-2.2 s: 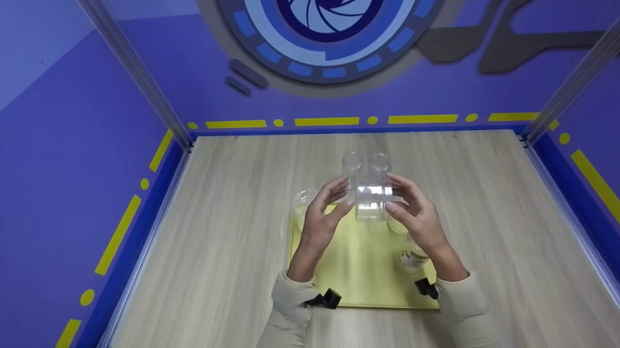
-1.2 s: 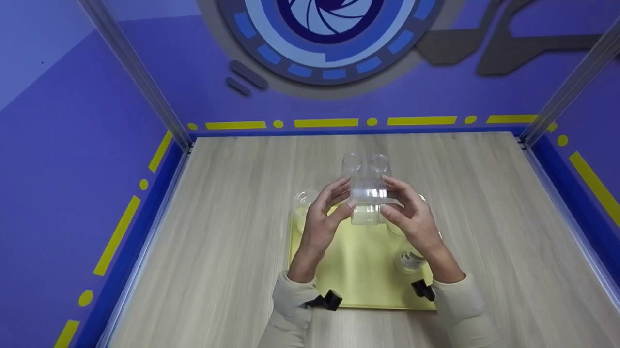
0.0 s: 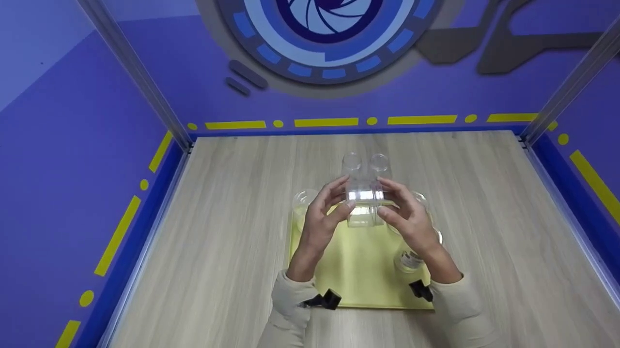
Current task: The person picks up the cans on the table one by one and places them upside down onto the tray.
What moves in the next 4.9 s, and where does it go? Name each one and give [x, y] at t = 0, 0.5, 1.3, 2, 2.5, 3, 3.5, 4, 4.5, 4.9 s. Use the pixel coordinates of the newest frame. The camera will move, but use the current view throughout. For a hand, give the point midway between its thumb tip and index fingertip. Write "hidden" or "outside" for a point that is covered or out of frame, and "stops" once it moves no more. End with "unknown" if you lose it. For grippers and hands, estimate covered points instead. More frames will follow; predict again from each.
short wide clear plastic can: [364, 203] [362, 204] [356, 207] [345, 210] [339, 212] [333, 214] [328, 216] [327, 218] [326, 219] [323, 221]
left hand: [353, 193] [352, 194] [347, 197] [336, 200] [333, 201] [328, 203] [325, 206] [324, 207] stops
right hand: [381, 198] [379, 199] [380, 200] [389, 198] [398, 193] [406, 188] [415, 183] [421, 180] [424, 178] [428, 179]

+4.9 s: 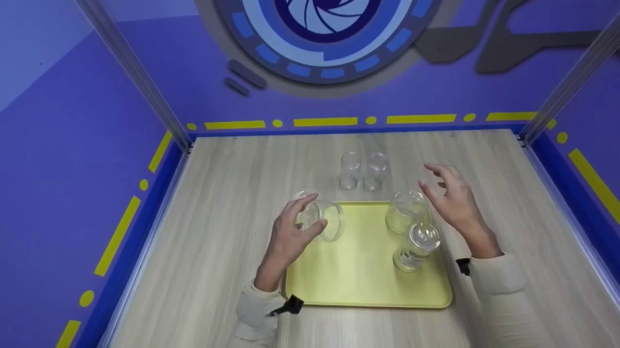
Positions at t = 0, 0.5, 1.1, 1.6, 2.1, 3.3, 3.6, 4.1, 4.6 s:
short wide clear plastic can: [322, 220] [320, 224] [318, 229] [317, 234] [314, 237] [309, 247] stops
left hand: [325, 210] [324, 216] [323, 221] [324, 226] [323, 230] [318, 240] stops
right hand: [427, 178] [429, 180] [432, 182] [435, 185] [436, 188] [435, 193] [434, 196] [430, 200] [429, 203]

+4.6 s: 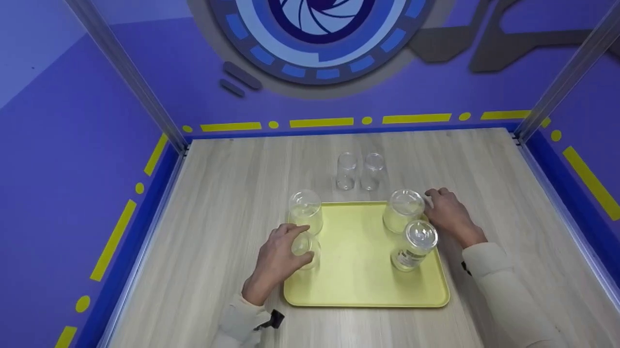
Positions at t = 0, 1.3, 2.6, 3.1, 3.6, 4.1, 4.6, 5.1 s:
left hand: [313, 243] [314, 245] [315, 246] [317, 247] [319, 249] [321, 250] stops
right hand: [426, 202] [424, 209] [427, 216] stops

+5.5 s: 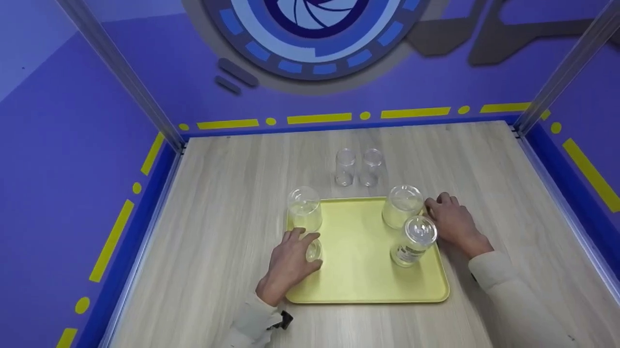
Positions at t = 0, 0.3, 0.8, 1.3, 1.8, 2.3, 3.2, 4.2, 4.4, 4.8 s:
left hand: [322, 251] [321, 251] [322, 248] [330, 239] [339, 226] [345, 213] [348, 192] [345, 170] [345, 169] [350, 166]

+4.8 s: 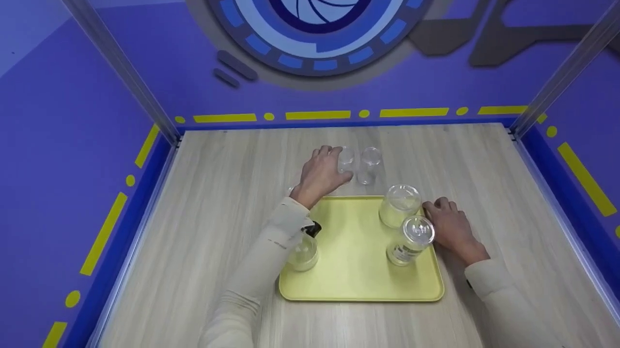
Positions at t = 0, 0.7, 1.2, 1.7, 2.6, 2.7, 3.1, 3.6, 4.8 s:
left hand: [349, 164] [353, 160] [353, 160] [353, 159] [355, 159] [355, 159] [353, 159] [351, 159] [341, 152]

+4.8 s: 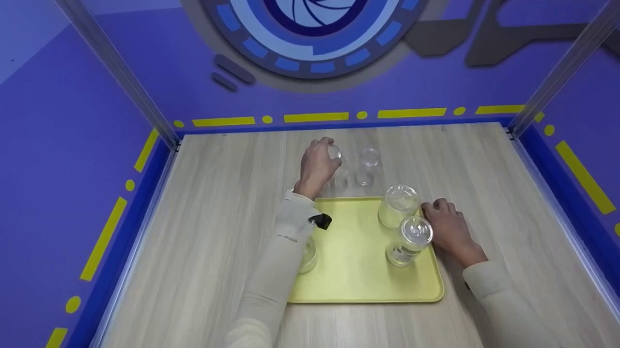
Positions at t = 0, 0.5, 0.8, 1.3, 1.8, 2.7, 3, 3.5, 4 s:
left hand: [339, 154] [333, 153] [330, 156] [325, 162] [321, 164] [315, 169] [314, 171] stops

